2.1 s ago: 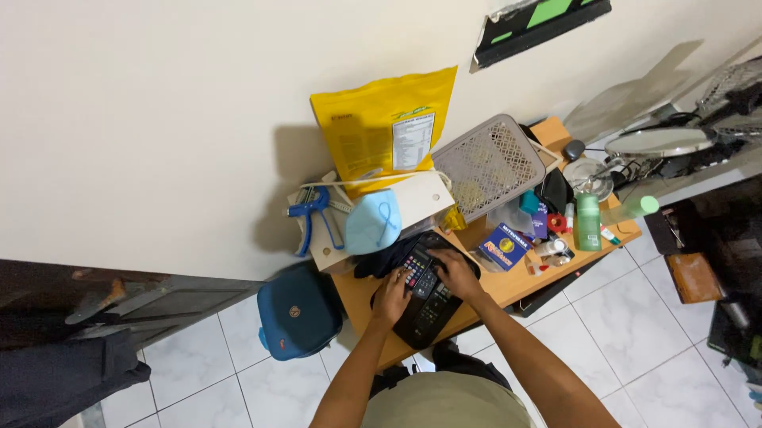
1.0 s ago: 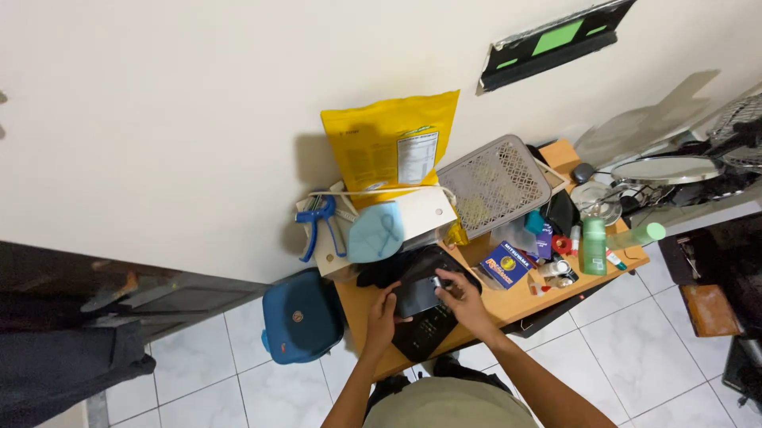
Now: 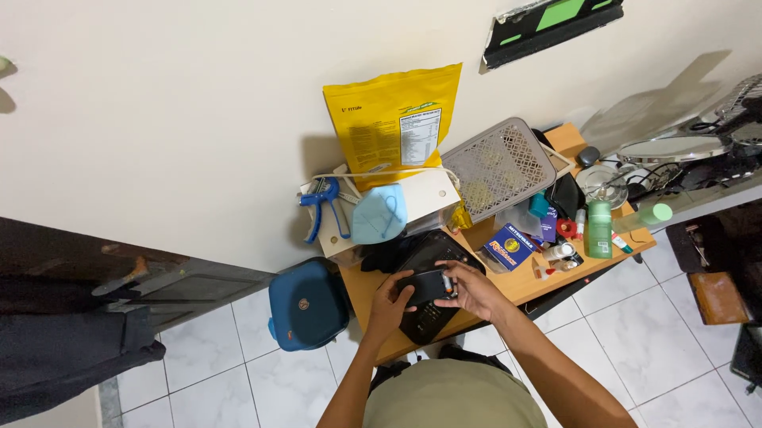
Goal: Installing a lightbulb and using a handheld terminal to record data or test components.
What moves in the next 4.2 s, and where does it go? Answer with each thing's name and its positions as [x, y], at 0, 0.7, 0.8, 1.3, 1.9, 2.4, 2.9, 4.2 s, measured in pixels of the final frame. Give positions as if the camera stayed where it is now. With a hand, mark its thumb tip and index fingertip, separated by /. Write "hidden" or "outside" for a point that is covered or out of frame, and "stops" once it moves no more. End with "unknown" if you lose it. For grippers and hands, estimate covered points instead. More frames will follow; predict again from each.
small cylindrical battery: [446, 283] [444, 289] [443, 288] [444, 292] [442, 290] [441, 282] [444, 288] [452, 265]
right hand: [447, 272]/[436, 263] [444, 278]/[435, 272] [444, 280]/[433, 272] [444, 281]/[437, 271] [444, 278]/[430, 268] [445, 277]/[428, 263] [447, 281]/[430, 266] [455, 260]/[451, 258]

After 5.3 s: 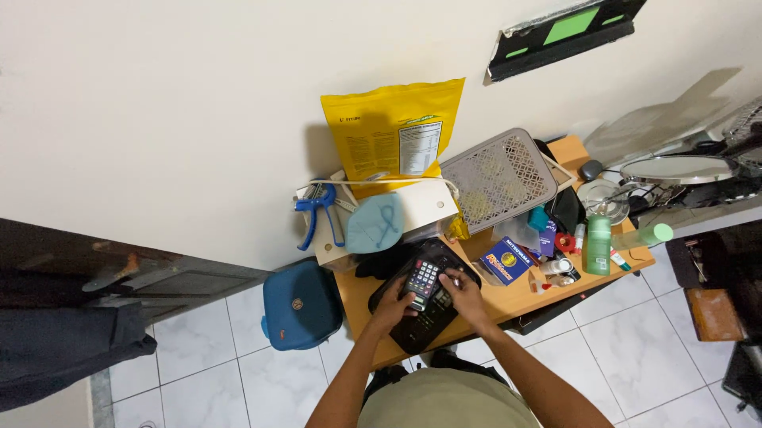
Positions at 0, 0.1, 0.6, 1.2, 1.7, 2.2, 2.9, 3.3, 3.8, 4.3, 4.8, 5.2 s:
black calculator with colored keys: [421, 283] [421, 281] [426, 261] stops
short black remote control: hidden hidden [429, 275] [429, 275] [429, 275] [429, 275] [429, 275] [424, 286] [427, 280] [421, 294] [417, 290] [398, 295]
left hand: [414, 293]/[411, 276] [414, 288]/[408, 273] [413, 274]/[405, 271] [400, 287]/[401, 281] [368, 309]/[370, 302] [360, 323]/[363, 315] [381, 313]/[381, 305] [423, 303]/[410, 286] [415, 295]/[406, 285] [400, 300]/[403, 296] [394, 294]/[398, 287] [385, 286]/[390, 279]
right hand: [441, 276]/[444, 273] [441, 276]/[440, 283] [443, 258]/[445, 263] [456, 272]/[454, 273] [395, 288]/[394, 288] [391, 276]/[392, 277] [430, 296]/[432, 286] [443, 302]/[447, 292] [450, 302]/[451, 294] [445, 295]/[446, 288] [443, 278]/[440, 266] [429, 323]/[416, 318]

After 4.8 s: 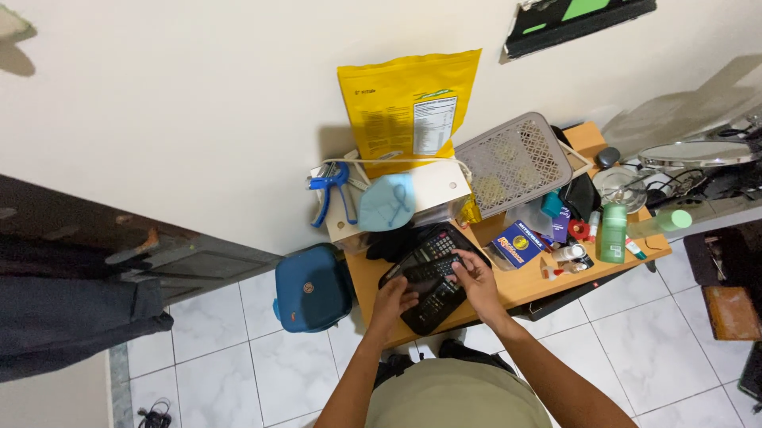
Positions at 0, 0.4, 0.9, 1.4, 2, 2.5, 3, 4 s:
short black remote control: [429, 273] [410, 277] [418, 292] [416, 294] [419, 302] [419, 296] [419, 290] [417, 284]
left hand: [404, 280]/[408, 274] [395, 271]/[400, 265] [411, 274]/[416, 266] [408, 274]/[412, 270] [411, 276]/[423, 276] [411, 271]/[421, 268] [413, 269]/[421, 268] [410, 269]/[425, 275]
right hand: [454, 264]/[451, 253] [440, 308]/[427, 302] [428, 294]/[423, 278] [427, 294]/[419, 279] [437, 243]/[432, 254] [455, 249]/[445, 251] [438, 265]/[436, 267] [436, 278]/[417, 268]

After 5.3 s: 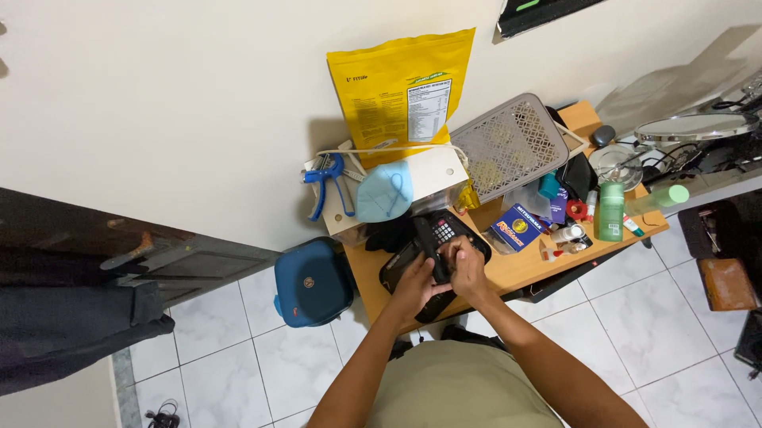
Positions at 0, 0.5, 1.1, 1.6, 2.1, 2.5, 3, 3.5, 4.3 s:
right hand: [463, 250]/[450, 254] [438, 258]/[440, 250] [431, 259]/[436, 253] [448, 251]/[447, 245] [437, 258]/[440, 251] [451, 256]/[448, 248] [465, 257]/[459, 249] [443, 260]/[446, 251] [432, 265]/[437, 254]

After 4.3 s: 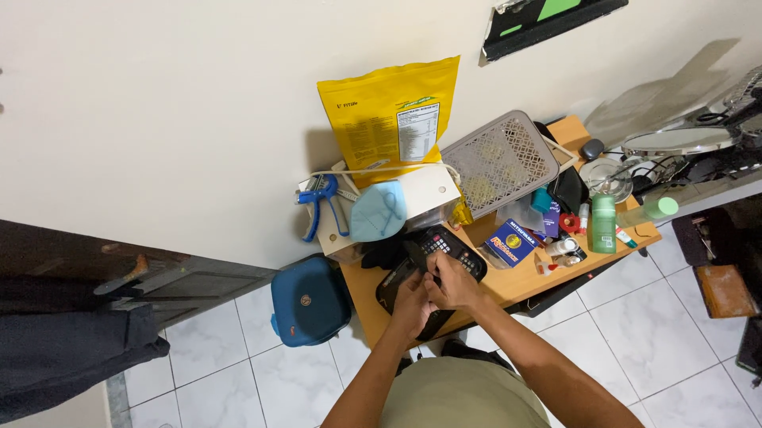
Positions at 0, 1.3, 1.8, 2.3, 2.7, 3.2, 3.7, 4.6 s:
left hand: [430, 278]/[435, 269] [421, 274]/[433, 258] [417, 270]/[423, 254] [418, 276]/[428, 259] [426, 275]/[434, 258] [426, 274]/[433, 262] [424, 273]/[429, 264] [434, 273]/[439, 258]
right hand: [428, 279]/[433, 268] [455, 240]/[446, 241] [453, 254]/[441, 255] [448, 246]/[431, 238] [428, 251]/[416, 244] [426, 254]/[415, 250] [423, 254]/[413, 238] [435, 251]/[425, 235]

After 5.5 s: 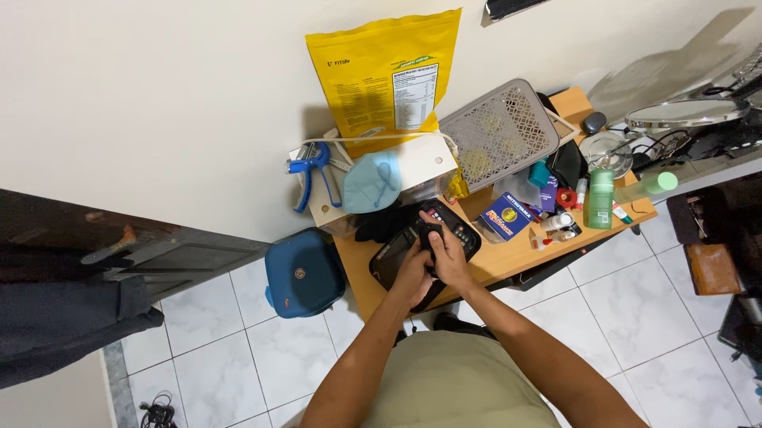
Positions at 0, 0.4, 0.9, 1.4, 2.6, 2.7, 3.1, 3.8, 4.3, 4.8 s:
short black remote control: [430, 244] [435, 240] [449, 236] [450, 253] [434, 248] [434, 248] [434, 248] [434, 248] [434, 248] hidden
long black remote control: [435, 276] [435, 276] [435, 276] [435, 276] [432, 262] [435, 263] [435, 267] [430, 281] [422, 282] [422, 267]
left hand: [432, 258]/[435, 233] [436, 257]/[433, 233] [439, 253]/[436, 244] [392, 261]/[389, 251] [430, 294]/[417, 274] [432, 300]/[417, 274] [423, 302]/[414, 276] [414, 320]/[409, 305] [416, 302]/[415, 301] [396, 260]/[413, 260]
right hand: [432, 232]/[424, 216] [445, 218]/[433, 204] [466, 215]/[454, 202] [461, 228]/[454, 231] [460, 227]/[462, 227] [470, 225]/[465, 228] [464, 236]/[462, 227] [434, 222]/[437, 218] [438, 251]/[440, 232] [429, 264]/[432, 250]

